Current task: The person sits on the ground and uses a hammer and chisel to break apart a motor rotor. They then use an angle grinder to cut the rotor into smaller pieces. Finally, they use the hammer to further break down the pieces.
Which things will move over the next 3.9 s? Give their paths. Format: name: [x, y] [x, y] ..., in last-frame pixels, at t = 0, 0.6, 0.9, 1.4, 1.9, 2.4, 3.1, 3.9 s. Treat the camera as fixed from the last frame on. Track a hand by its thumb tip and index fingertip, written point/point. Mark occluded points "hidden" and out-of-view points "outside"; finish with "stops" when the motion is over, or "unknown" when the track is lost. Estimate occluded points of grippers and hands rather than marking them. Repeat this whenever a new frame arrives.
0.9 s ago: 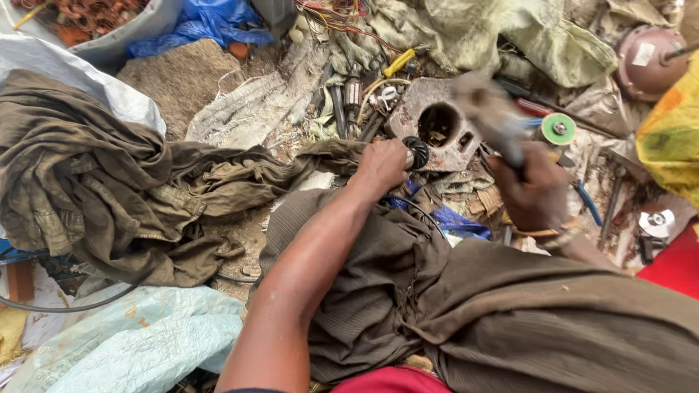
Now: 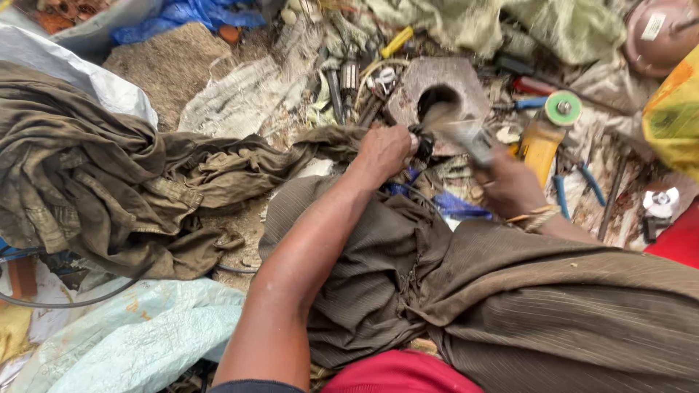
steel-headed hammer: [461, 133] [496, 129] [483, 116] [498, 91] [513, 90] [445, 134] [492, 105] [493, 111]
left hand: [402, 152]/[396, 148] [401, 151]/[395, 143] [402, 140]/[402, 124] [396, 139]/[388, 144] [400, 156]/[385, 142] [392, 149]/[394, 147] [406, 150]/[390, 120] [395, 138]/[399, 125]
right hand: [474, 168]/[490, 170] [494, 162]/[509, 158] [489, 158]/[505, 162] [503, 145]/[514, 143] [504, 141]/[518, 143] [470, 158]/[485, 158] [491, 150]/[508, 152] [486, 153]/[499, 154]

